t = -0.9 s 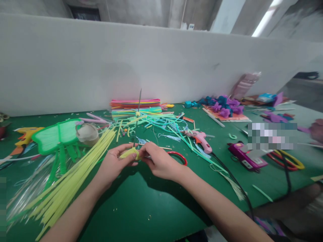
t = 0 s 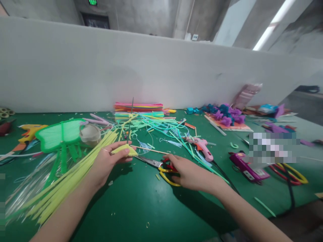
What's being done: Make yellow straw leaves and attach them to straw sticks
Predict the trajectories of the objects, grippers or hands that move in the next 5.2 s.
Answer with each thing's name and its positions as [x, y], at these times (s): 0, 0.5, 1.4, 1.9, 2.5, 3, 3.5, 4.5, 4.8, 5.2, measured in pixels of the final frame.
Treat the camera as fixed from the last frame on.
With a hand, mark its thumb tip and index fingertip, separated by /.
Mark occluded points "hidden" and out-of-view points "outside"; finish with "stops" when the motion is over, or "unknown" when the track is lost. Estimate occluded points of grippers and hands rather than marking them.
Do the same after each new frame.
green stem with yellow pipe-cleaner leaf: [130, 130] [124, 126] [129, 127] [129, 129] [128, 129] [128, 128] [119, 125] [128, 124] stops
scissors with red and yellow handles: [163, 167] [172, 166] [163, 162] [162, 159] [160, 158] [163, 160] [173, 163] [180, 165] stops
left hand: [131, 148]/[131, 142] [126, 146]/[127, 138] [130, 148]/[131, 141] [129, 147]/[130, 141] [122, 142]/[129, 140] [117, 140]/[126, 138] [117, 138]/[122, 133] [126, 144]/[131, 136] [128, 145]/[131, 137] [129, 146]/[133, 137]
right hand: [175, 177]/[164, 162] [174, 197]/[172, 160] [160, 172]/[161, 157] [161, 167]/[165, 157] [158, 161]/[164, 155] [157, 163]/[167, 158] [166, 173]/[175, 162] [141, 152]/[142, 154] [142, 153]/[144, 155] [144, 152]/[145, 153]

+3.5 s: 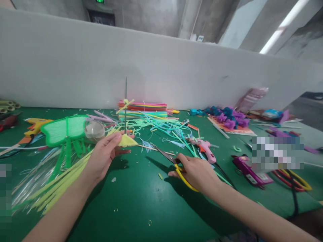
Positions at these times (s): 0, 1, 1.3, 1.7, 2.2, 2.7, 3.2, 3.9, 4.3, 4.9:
green stem with yellow pipe-cleaner leaf: [126, 122] [134, 122] [135, 122] [135, 122] [138, 123] [136, 124] [140, 126] [151, 124] [151, 133] [153, 142]
scissors with red and yellow handles: [177, 163] [186, 165] stops
left hand: [124, 136]/[128, 131] [132, 142]/[136, 134] [134, 143]/[137, 135] [135, 144]/[138, 135] [136, 144]/[140, 136] [136, 145]/[137, 135] [142, 154]/[141, 143] [130, 140]/[120, 127] [127, 141]/[117, 123] [128, 145]/[129, 152]
right hand: [169, 173]/[178, 163] [147, 150]/[148, 153] [148, 151]/[150, 154] [150, 150]/[150, 152] [151, 149]/[148, 153] [153, 147]/[148, 147] [153, 148]/[150, 150] [171, 135]/[166, 134] [173, 133]/[167, 134] [177, 131]/[173, 132]

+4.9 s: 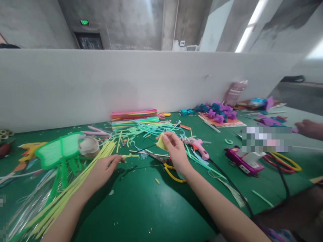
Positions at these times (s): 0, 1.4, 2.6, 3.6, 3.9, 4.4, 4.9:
green stem with yellow pipe-cleaner leaf: [144, 149] [137, 154] [127, 139] [143, 146] [138, 140] [143, 145] [143, 146]
left hand: [121, 156]/[124, 163] [119, 166]/[121, 166] [113, 154]/[110, 153] [126, 156]/[136, 161] [125, 153]/[134, 154] [130, 156]/[138, 157] [130, 156]/[138, 158]
right hand: [163, 136]/[161, 137] [157, 140]/[153, 143] [161, 137]/[154, 138] [158, 134]/[161, 129] [153, 143]/[156, 138] [143, 157]/[142, 157] [145, 154]/[144, 155]

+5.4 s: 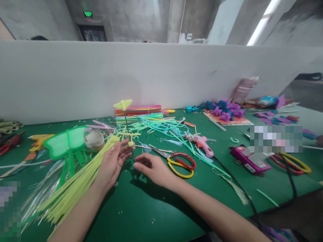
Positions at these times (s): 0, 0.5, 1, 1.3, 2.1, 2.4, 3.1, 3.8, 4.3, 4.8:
green stem with yellow pipe-cleaner leaf: [127, 126] [127, 123] [123, 121] [123, 120] [113, 120] [108, 120] [100, 115] [107, 118] [109, 118] [129, 118]
wooden stick: [154, 149] [154, 149] [154, 149] [154, 149] [141, 146] [152, 148] [139, 195] [139, 198] [137, 202] [137, 167]
left hand: [121, 142]/[128, 140] [134, 151]/[134, 145] [129, 148]/[130, 143] [131, 149]/[131, 144] [123, 145]/[122, 139] [120, 144]/[119, 138] [117, 142]/[115, 136] [119, 143]/[118, 137] [121, 144]/[120, 138] [123, 145]/[126, 142]
right hand: [135, 164]/[135, 162] [133, 170]/[131, 170] [131, 180]/[130, 177] [131, 179]/[132, 177] [143, 150]/[143, 149] [139, 144]/[139, 145] [125, 169]/[128, 171] [124, 169]/[125, 169] [123, 168]/[126, 171] [144, 144]/[146, 140]

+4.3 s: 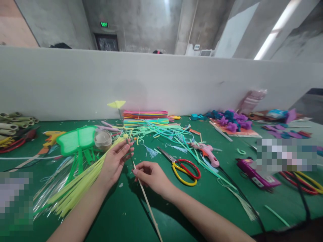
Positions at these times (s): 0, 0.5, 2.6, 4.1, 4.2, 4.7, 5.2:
green stem with yellow pipe-cleaner leaf: [122, 120] [139, 122] [150, 111] [143, 121] [143, 120] [147, 119] [146, 121]
wooden stick: [147, 202] [147, 177] stops
green pipe-cleaner fan: [78, 140] [78, 140] hidden [140, 120] [140, 119] [141, 120] [141, 121]
left hand: [130, 146]/[129, 140] [133, 147]/[134, 145] unknown
right hand: [132, 169]/[133, 173] [151, 147]/[152, 144] [150, 149]/[145, 148] [148, 150]/[144, 149] [148, 150]/[146, 150] [149, 148]/[148, 151] [148, 149]/[147, 152]

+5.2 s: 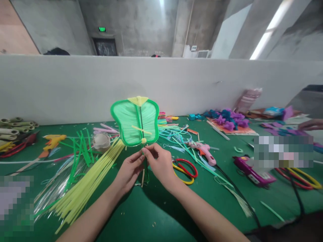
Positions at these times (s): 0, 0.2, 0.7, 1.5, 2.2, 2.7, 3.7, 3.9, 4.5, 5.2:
green stem with yellow pipe-cleaner leaf: [142, 122] [142, 121] [142, 121] [153, 114] [152, 121] [144, 129] [161, 120] [164, 119] [163, 121] [154, 115]
wooden stick: [143, 175] [143, 175] [143, 175] [143, 175] [143, 175] [143, 175] [149, 162] [150, 162] [150, 162] [148, 165]
green pipe-cleaner fan: [136, 122] [137, 124] [137, 124] [137, 122] [71, 117] [89, 134] [94, 132] stops
left hand: [145, 156]/[147, 149] [145, 156]/[146, 149] [145, 156]/[147, 149] [143, 154]/[144, 147] [76, 138]/[77, 137] [87, 147]/[86, 144] [152, 168]/[150, 172] [152, 168]/[148, 173] [150, 175]/[149, 178] [145, 159]/[149, 160]
right hand: [144, 149]/[144, 152] [144, 148]/[144, 151] [144, 148]/[145, 151] [149, 145]/[150, 146] [148, 148]/[149, 149] [143, 153]/[145, 155] [152, 145]/[150, 145] [154, 144]/[152, 144] [155, 143]/[151, 142] [145, 153]/[142, 148]

